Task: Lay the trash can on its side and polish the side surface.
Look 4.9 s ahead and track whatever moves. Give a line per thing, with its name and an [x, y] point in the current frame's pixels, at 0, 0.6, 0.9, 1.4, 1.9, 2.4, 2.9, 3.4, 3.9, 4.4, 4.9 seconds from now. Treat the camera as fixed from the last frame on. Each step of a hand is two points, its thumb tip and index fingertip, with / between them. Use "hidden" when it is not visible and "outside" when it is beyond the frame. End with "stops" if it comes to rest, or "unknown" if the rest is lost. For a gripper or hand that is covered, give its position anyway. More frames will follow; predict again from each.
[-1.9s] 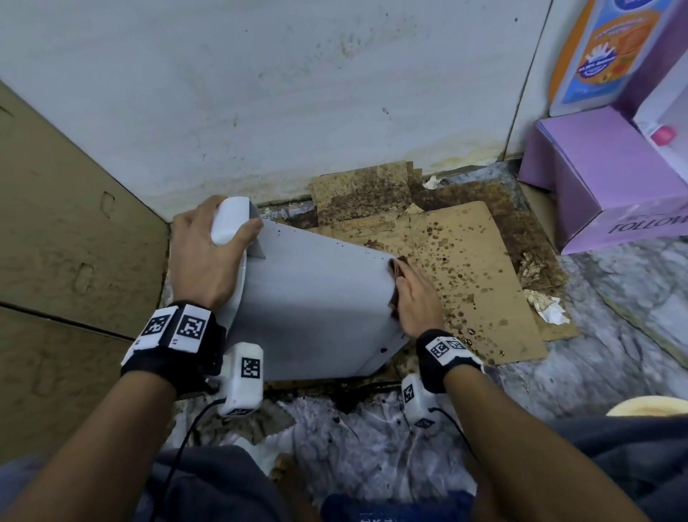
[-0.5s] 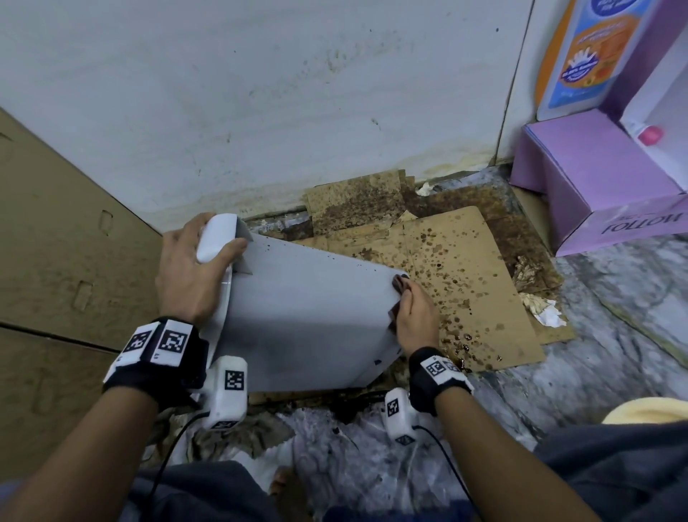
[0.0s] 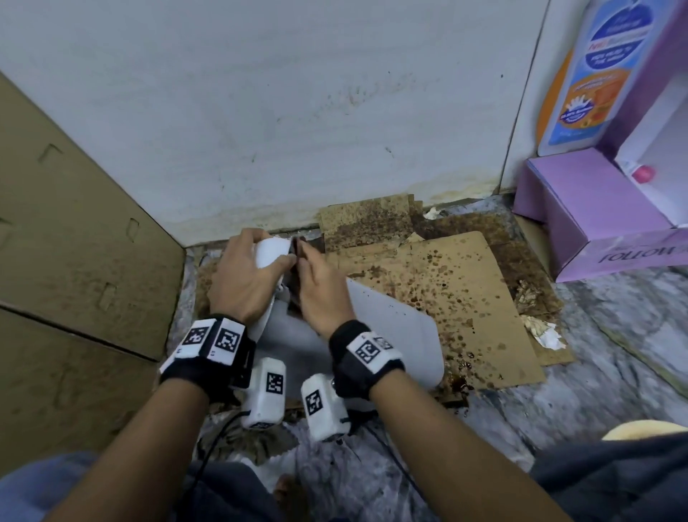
grey pedal trash can with white lid: [349, 317] [307, 334] [311, 338] [299, 338] [311, 346] [318, 332] [319, 331] [320, 331] [314, 332] [319, 336] [306, 325]
folded dark brown sandpaper: [296, 269] [326, 287] [267, 276] [314, 288] [280, 274] [354, 298] [365, 297] [357, 300] [409, 327] [419, 316] [368, 260]
left hand: [290, 255]/[270, 240] [254, 266]/[242, 252] [251, 262]/[243, 251] [239, 270]/[233, 258] [261, 263]/[253, 250] [262, 257]/[254, 246] [268, 248]/[259, 238] [267, 250]/[261, 240] [247, 255]/[242, 245] [262, 253]/[244, 238] [244, 236]/[234, 227]
right hand: [304, 255]/[296, 236] [327, 288]/[329, 274] [270, 278]/[274, 246] [317, 281]/[317, 286] [283, 276]/[285, 254] [354, 298]/[355, 302] [367, 298]/[367, 284] [357, 301]/[361, 288] [410, 324]/[412, 311] [422, 312]/[420, 305] [371, 250]/[365, 243]

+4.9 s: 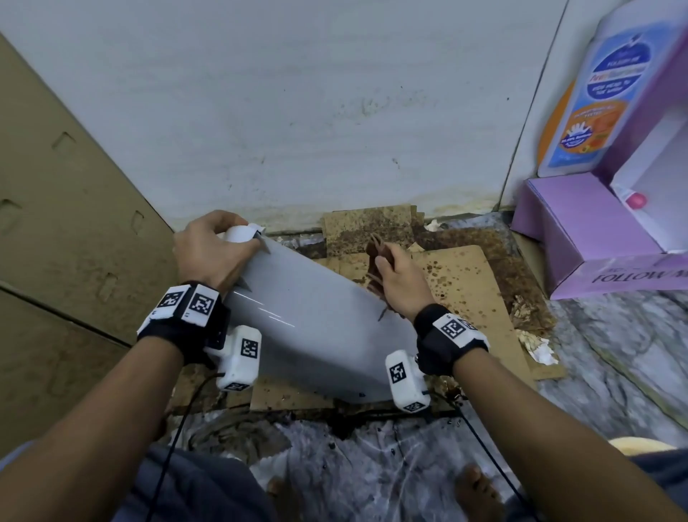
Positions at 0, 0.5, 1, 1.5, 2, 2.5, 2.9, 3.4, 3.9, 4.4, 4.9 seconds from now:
grey pedal trash can with white lid: [314, 323] [349, 276] [312, 289] [311, 305] [352, 300] [321, 299] [320, 302] [313, 300] [313, 303] [303, 300] [305, 305]
folded dark brown sandpaper: [375, 264] [298, 249] [316, 253] [320, 275] [315, 262] [331, 291] [303, 280] [329, 295] [357, 327] [306, 293] [388, 328]
left hand: [261, 232]/[249, 223] [286, 240]/[278, 219] [261, 270]/[253, 243] [259, 246]/[248, 232] [293, 259]/[284, 232] [283, 268]/[273, 241] [271, 263]/[263, 240] [272, 256]/[267, 235] [261, 263]/[261, 242] [249, 262]/[248, 245] [258, 261]/[250, 246]
right hand: [379, 254]/[373, 247] [296, 275]/[300, 238] [319, 249]/[318, 233] [324, 272]/[324, 259] [315, 263]/[318, 243] [335, 289]/[338, 269] [305, 285]/[306, 266] [330, 294]/[334, 276] [356, 332]/[360, 307] [309, 290]/[309, 278] [391, 331]/[387, 315]

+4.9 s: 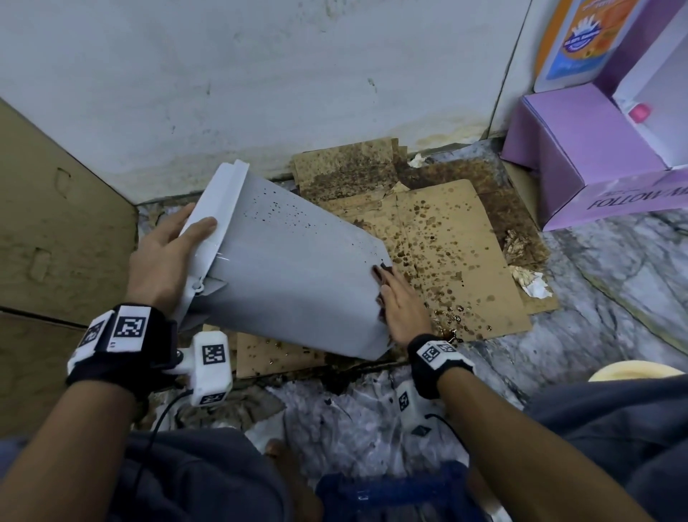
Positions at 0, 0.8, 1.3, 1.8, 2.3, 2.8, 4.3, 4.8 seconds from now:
grey pedal trash can with white lid: [282, 267] [285, 267] [285, 266] [277, 269] [288, 279] [288, 285] stops
folded dark brown sandpaper: [381, 282] [386, 292] [321, 278] [276, 291] [270, 267] [264, 270] [368, 287] [345, 281]
left hand: [212, 217]/[200, 199] [211, 225]/[203, 205] [213, 235]/[207, 205] [214, 278]/[199, 234] [213, 298]/[201, 254] [221, 290]/[203, 256] [237, 263]/[216, 229] [232, 264]/[209, 233]
right hand: [385, 285]/[378, 267] [390, 294]/[386, 275] [322, 278]/[319, 254] [278, 302]/[276, 270] [270, 284]/[274, 246] [265, 279]/[270, 245] [363, 295]/[373, 274] [342, 295]/[348, 268]

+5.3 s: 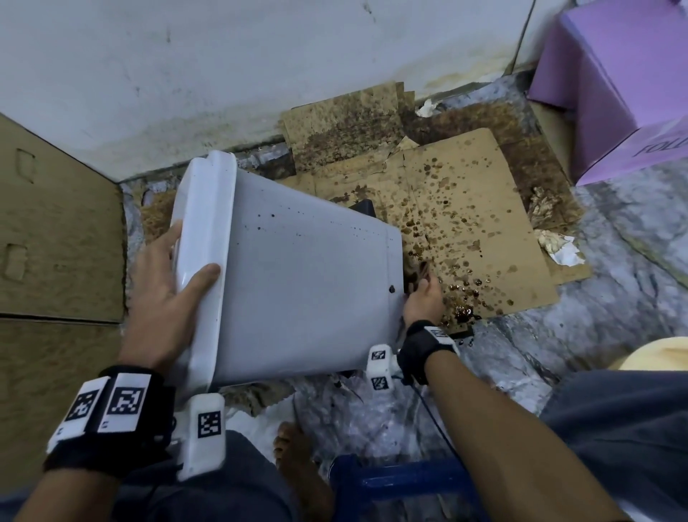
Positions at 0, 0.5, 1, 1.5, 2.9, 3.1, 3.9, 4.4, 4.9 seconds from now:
grey pedal trash can with white lid: [285, 274] [286, 275] [286, 278] [265, 290] [274, 279] [279, 277] [277, 278] [274, 274] [282, 276]
folded dark brown sandpaper: [415, 278] [393, 277] [250, 262] [246, 201] [266, 200] [275, 208] [291, 217] [374, 227] [390, 227]
left hand: [213, 262]/[189, 223] [212, 269]/[185, 224] [204, 247]/[176, 204] [198, 245]/[173, 207] [207, 230]/[177, 190] [207, 231]/[179, 190] [203, 231]/[177, 194] [196, 234]/[171, 196] [208, 232]/[177, 191]
right hand: [427, 279]/[428, 266] [394, 293]/[395, 263] [264, 290]/[246, 253] [248, 223]/[243, 187] [268, 219]/[267, 186] [281, 231]/[275, 195] [294, 233]/[291, 198] [371, 238]/[374, 217] [397, 234]/[390, 217]

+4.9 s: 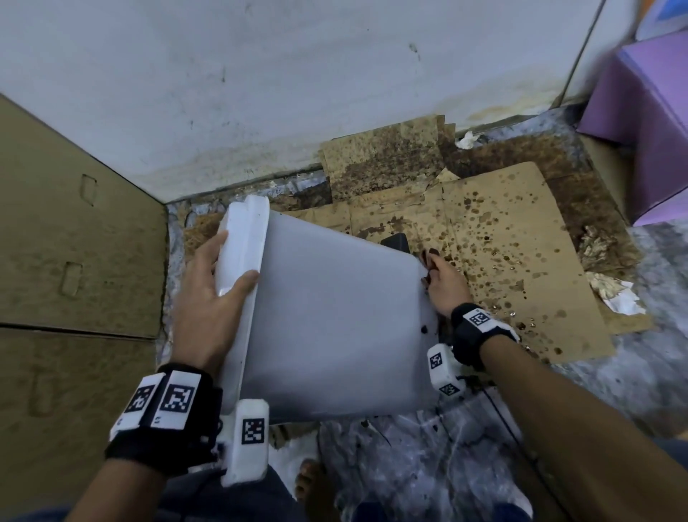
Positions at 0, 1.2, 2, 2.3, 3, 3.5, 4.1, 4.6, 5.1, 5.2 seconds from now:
grey pedal trash can with white lid: [320, 317] [295, 298] [302, 314] [298, 331] [317, 336] [320, 330] [309, 333] [321, 336] [314, 331] [309, 329]
folded dark brown sandpaper: [429, 264] [302, 222] [306, 242] [301, 258] [301, 277] [372, 288] [328, 292] [374, 292] [384, 299] [410, 300]
left hand: [252, 271]/[225, 230] [249, 277]/[192, 191] [253, 325]/[221, 215] [252, 358]/[208, 254] [242, 224]/[211, 224] [232, 224]/[217, 187] [218, 243]/[202, 203] [222, 246]/[204, 205] [212, 245]/[195, 211] [207, 246]/[192, 212]
right hand: [436, 272]/[429, 253] [322, 257]/[293, 209] [312, 269]/[297, 232] [302, 269]/[295, 233] [291, 315]/[290, 266] [370, 311]/[371, 272] [329, 322]/[327, 280] [374, 308]/[371, 270] [392, 315]/[391, 278] [417, 314]/[415, 281]

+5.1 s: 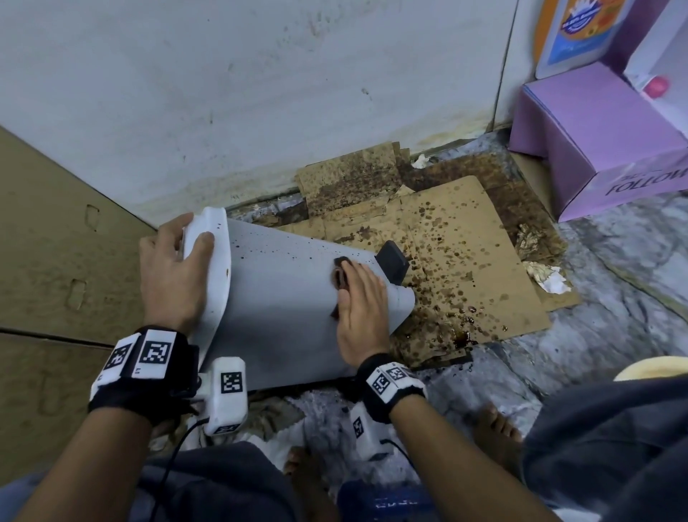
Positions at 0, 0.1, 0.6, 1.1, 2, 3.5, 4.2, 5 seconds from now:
grey pedal trash can with white lid: [285, 301] [282, 302] [271, 303] [274, 302] [289, 299] [276, 326] [284, 324] [288, 316]
folded dark brown sandpaper: [341, 278] [363, 279] [340, 282] [365, 290] [425, 281] [232, 271] [235, 277] [312, 261]
left hand: [205, 233]/[192, 213] [202, 236]/[189, 214] [187, 238]/[178, 218] [188, 236]/[180, 216] [205, 228]/[194, 208] [193, 261]/[182, 231] [203, 254]/[187, 229] [211, 254]/[196, 225]
right hand: [345, 287]/[346, 263] [367, 288]/[368, 266] [345, 292]/[344, 269] [376, 306]/[367, 280] [425, 284]/[424, 269] [235, 270]/[230, 232] [237, 281]/[225, 243] [314, 265]/[312, 242]

